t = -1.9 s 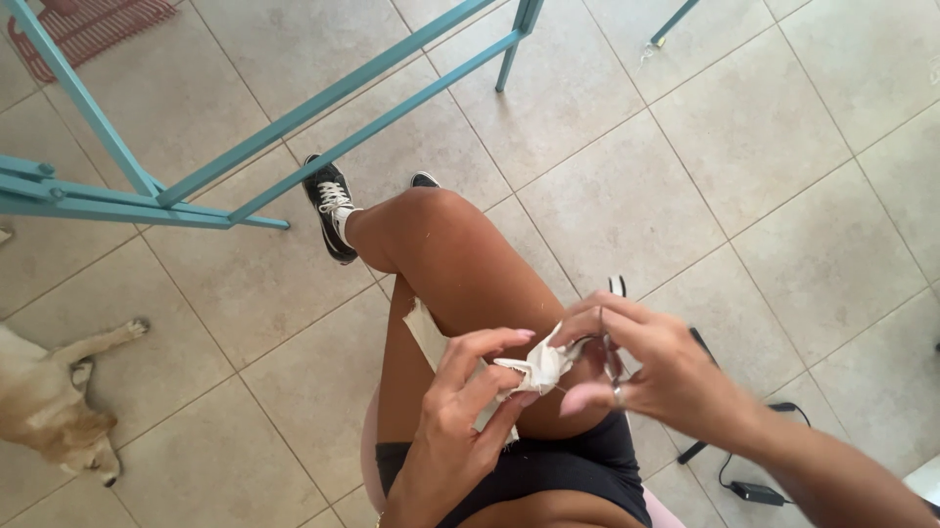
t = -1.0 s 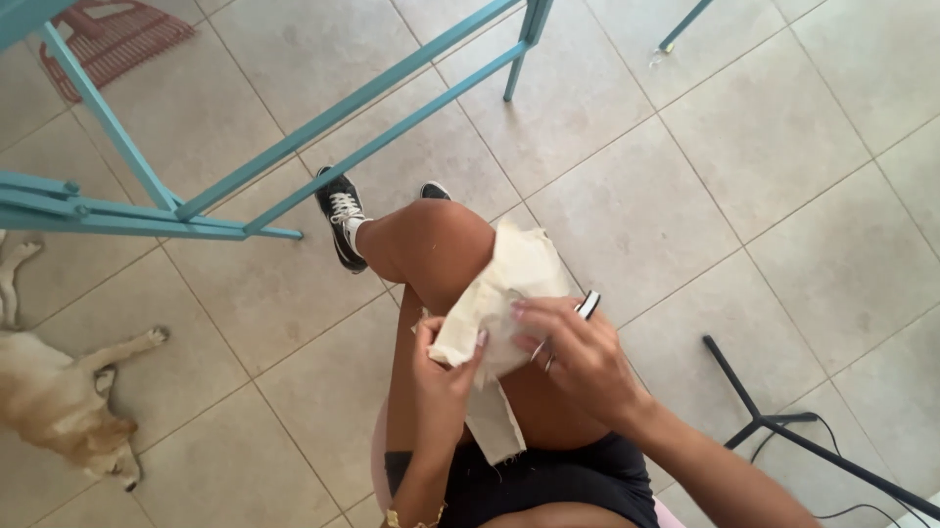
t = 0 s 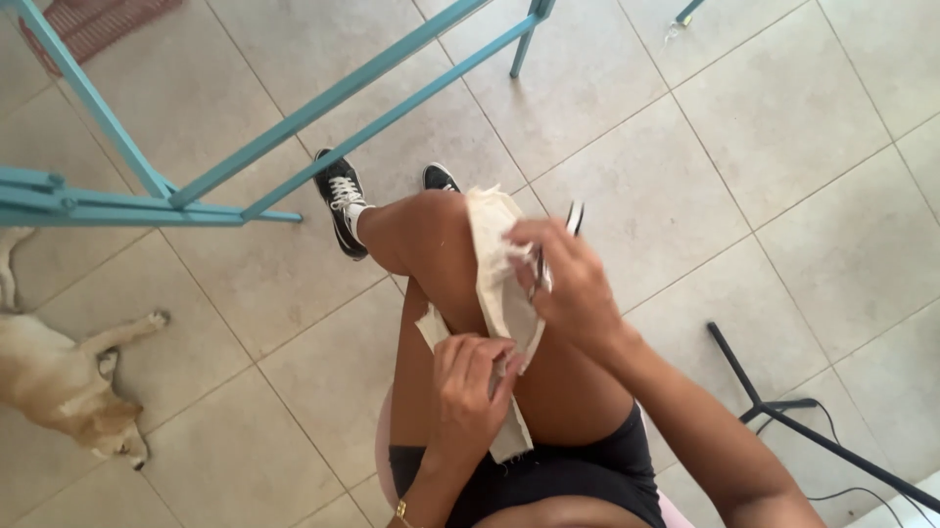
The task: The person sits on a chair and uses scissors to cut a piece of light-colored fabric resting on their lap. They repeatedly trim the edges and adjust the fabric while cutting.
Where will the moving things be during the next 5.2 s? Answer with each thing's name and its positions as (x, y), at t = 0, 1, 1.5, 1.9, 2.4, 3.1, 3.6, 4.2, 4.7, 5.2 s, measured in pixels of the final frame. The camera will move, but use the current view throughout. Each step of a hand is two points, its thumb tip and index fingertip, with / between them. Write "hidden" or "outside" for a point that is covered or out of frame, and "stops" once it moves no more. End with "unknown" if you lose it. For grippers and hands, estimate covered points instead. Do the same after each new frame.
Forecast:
small metal scissors with striped ribbon: (539, 268) (540, 330) (578, 284) (553, 297) (533, 351) (514, 345) (515, 346) (561, 346) (536, 337) (511, 334)
cream fabric piece: (502, 276) (501, 285) (487, 277) (479, 252) (481, 252) (483, 257) stops
left hand: (521, 355)/(511, 350) (506, 292)/(459, 248) (458, 287)/(438, 243) (475, 279)/(446, 233) (492, 311)/(492, 307) (487, 318)/(489, 313) (491, 321)/(493, 319) (494, 317)/(487, 314) (471, 312)/(471, 314) (488, 308)/(485, 304)
right hand: (513, 257)/(512, 243) (501, 330)/(510, 314) (538, 299)/(559, 229) (519, 318)/(543, 244) (514, 388)/(516, 367) (504, 381)/(503, 371) (500, 380)/(501, 367) (512, 370)/(520, 331) (510, 334)/(508, 308) (494, 363)/(497, 364)

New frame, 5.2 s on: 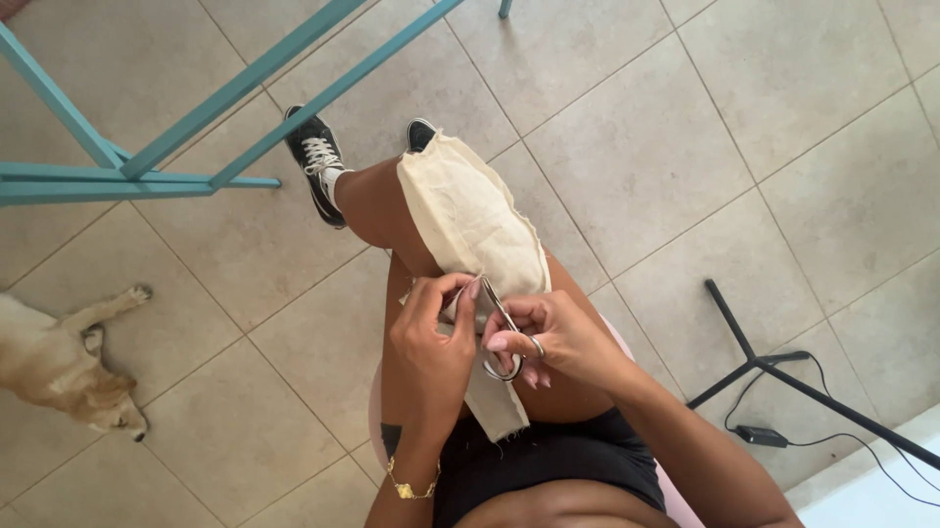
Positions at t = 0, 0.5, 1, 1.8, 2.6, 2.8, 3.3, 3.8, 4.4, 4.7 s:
small metal scissors with striped ribbon: (502, 311) (501, 310) (498, 312) (534, 291) (481, 303) (482, 299) (505, 326) (510, 300) (507, 308) (470, 302)
left hand: (477, 284)/(473, 280) (473, 290)/(474, 288) (468, 297)/(470, 293) (470, 276)/(462, 266) (453, 277)/(455, 279) (457, 281)/(458, 281) (446, 286)/(449, 288) (424, 265)/(426, 261) (441, 258)/(442, 248) (446, 269)/(445, 266)
right hand: (484, 344)/(488, 343) (482, 336)/(486, 335) (480, 349)/(489, 344) (494, 313)/(494, 286) (463, 333)/(465, 342) (464, 328)/(469, 336) (468, 352)/(479, 354) (493, 283)/(477, 250) (467, 324)/(482, 321) (445, 335)/(461, 349)

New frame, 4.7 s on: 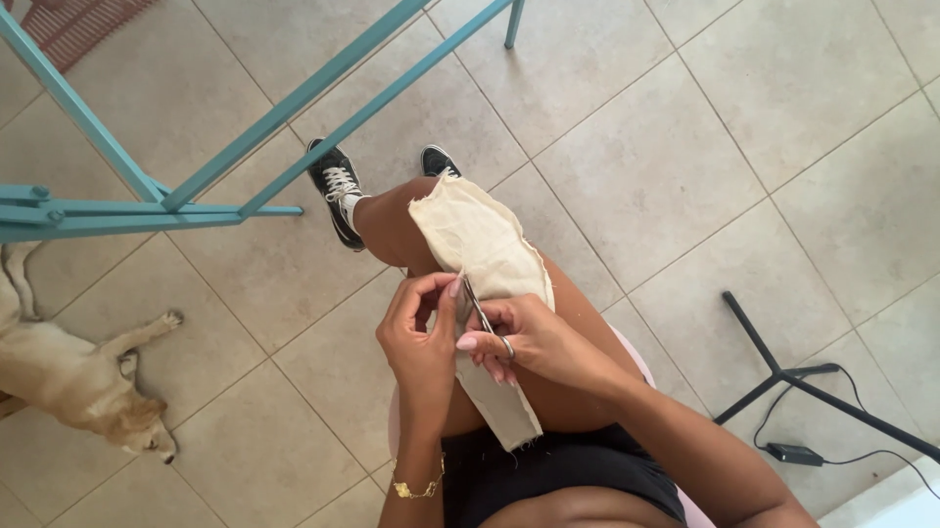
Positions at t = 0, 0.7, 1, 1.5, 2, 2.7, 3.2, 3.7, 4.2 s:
small metal scissors with striped ribbon: (479, 311) (486, 306) (494, 312) (513, 306) (521, 309) (483, 303) (487, 307) (523, 327) (521, 308)
cream fabric piece: (482, 255) (476, 259) (477, 260) (476, 262) (476, 262) (480, 260) (483, 263) (479, 270) (477, 293)
left hand: (455, 280)/(454, 278) (463, 288)/(463, 288) (458, 287)/(460, 288) (444, 274)/(444, 270) (445, 267)/(438, 259) (447, 286)/(453, 284) (453, 292)/(456, 287) (448, 283)/(453, 277) (427, 275)/(431, 277)
right hand: (456, 342)/(471, 356) (468, 341)/(489, 351) (478, 351)/(498, 358) (498, 293)/(480, 260) (485, 317)/(498, 301) (460, 336)/(490, 351) (466, 340)/(495, 353) (480, 341)/(486, 321) (498, 298)/(489, 264)

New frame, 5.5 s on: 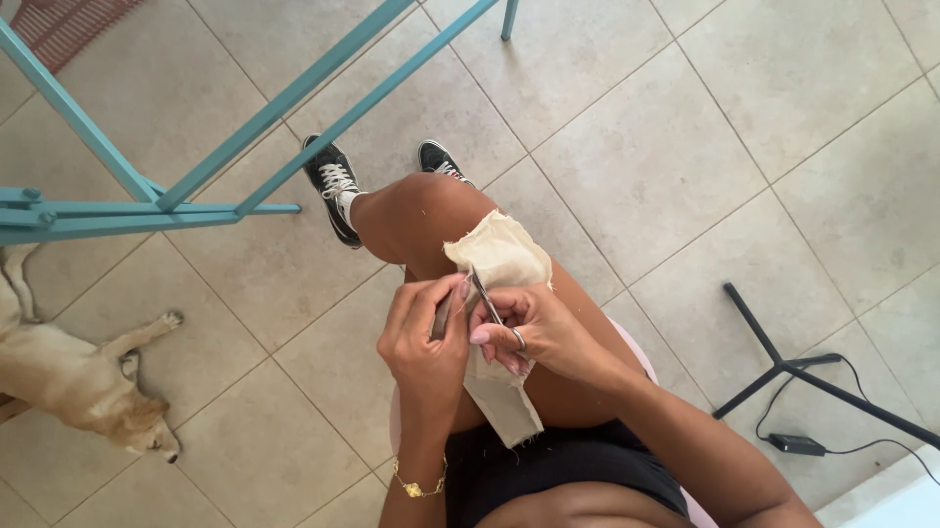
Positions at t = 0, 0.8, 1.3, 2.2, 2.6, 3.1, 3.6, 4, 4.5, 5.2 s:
small metal scissors with striped ribbon: (486, 299) (497, 314) (509, 297) (482, 296) (484, 303) (492, 300) (501, 308) (505, 305) (543, 268) (687, 205)
cream fabric piece: (499, 268) (498, 276) (476, 295) (503, 270) (506, 277) (514, 271) (516, 274) (520, 277) (482, 333) hidden
left hand: (459, 280)/(460, 279) (458, 293)/(450, 288) (423, 250)/(425, 245) (452, 269)/(455, 264) (455, 276)/(460, 272) (465, 298)/(473, 292) (467, 308)/(475, 304) (466, 310)/(477, 305) (415, 300)/(427, 302) unknown
right hand: (468, 336)/(476, 338) (475, 359)/(488, 354) (482, 286)/(479, 261) (466, 331)/(473, 336) (468, 338)/(473, 347) (476, 332)/(491, 351) (478, 352)/(495, 351) (488, 351)/(493, 347) (500, 290)/(504, 279) (640, 193)/(629, 211)

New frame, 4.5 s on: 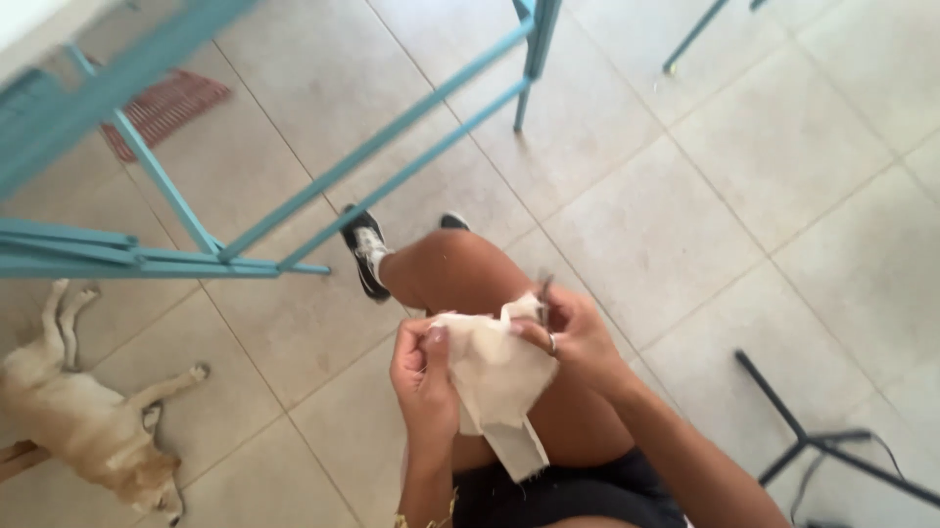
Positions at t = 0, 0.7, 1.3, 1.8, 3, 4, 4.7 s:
small metal scissors with striped ribbon: (546, 305) (674, 261) (641, 279) (545, 394) (561, 328) (513, 294) (522, 344)
cream fabric piece: (493, 361) outside hidden hidden hidden hidden hidden
cream fabric piece: (517, 449) (517, 449) (517, 449) (476, 411) (516, 394) (487, 309) (482, 306)
right hand: (510, 323)/(514, 315) (632, 251)/(624, 266) (599, 275)/(599, 272) (515, 408)/(518, 370) (541, 333)/(537, 333) (505, 274)/(484, 262) (496, 331)/(486, 313)

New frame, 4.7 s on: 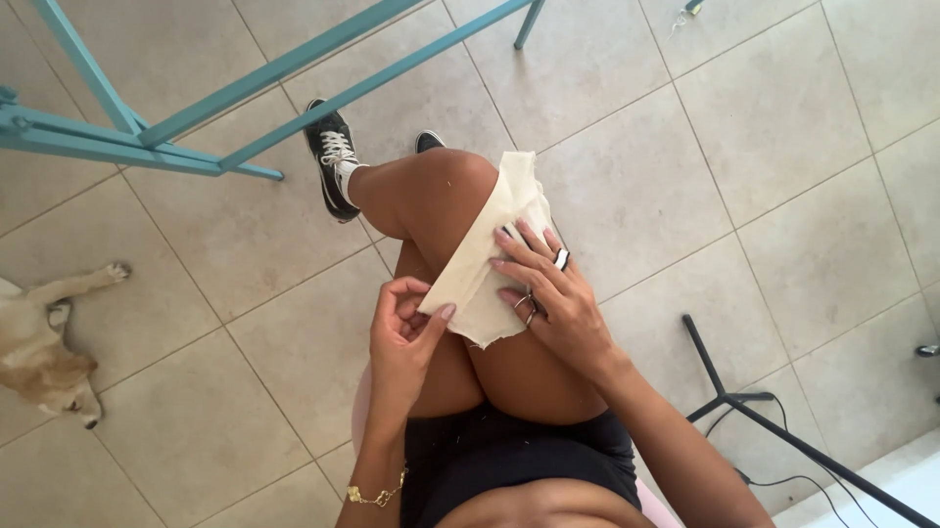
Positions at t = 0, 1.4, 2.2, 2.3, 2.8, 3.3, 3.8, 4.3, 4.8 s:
small metal scissors with striped ribbon: (526, 304) (548, 334) (535, 338) (505, 381) (597, 322) (598, 336) (523, 340) (511, 321) (511, 319)
cream fabric piece: (489, 257) (512, 289) (488, 273) (492, 277) (509, 358) (530, 372) (498, 255) stops
left hand: (451, 306)/(425, 284) (481, 253)/(526, 202) (441, 314)/(422, 284) (441, 326)/(437, 295) (487, 339)/(471, 312) (521, 385)/(508, 394) (476, 293)/(459, 279) (495, 288)/(472, 280) (495, 291)/(473, 288)
right hand: (497, 285)/(489, 263) (510, 339)/(509, 282) (492, 363)/(492, 280) (476, 388)/(463, 322) (547, 340)/(546, 317) (546, 357)/(554, 334) (497, 380)/(494, 348) (496, 365)/(489, 331) (494, 358)/(491, 328)

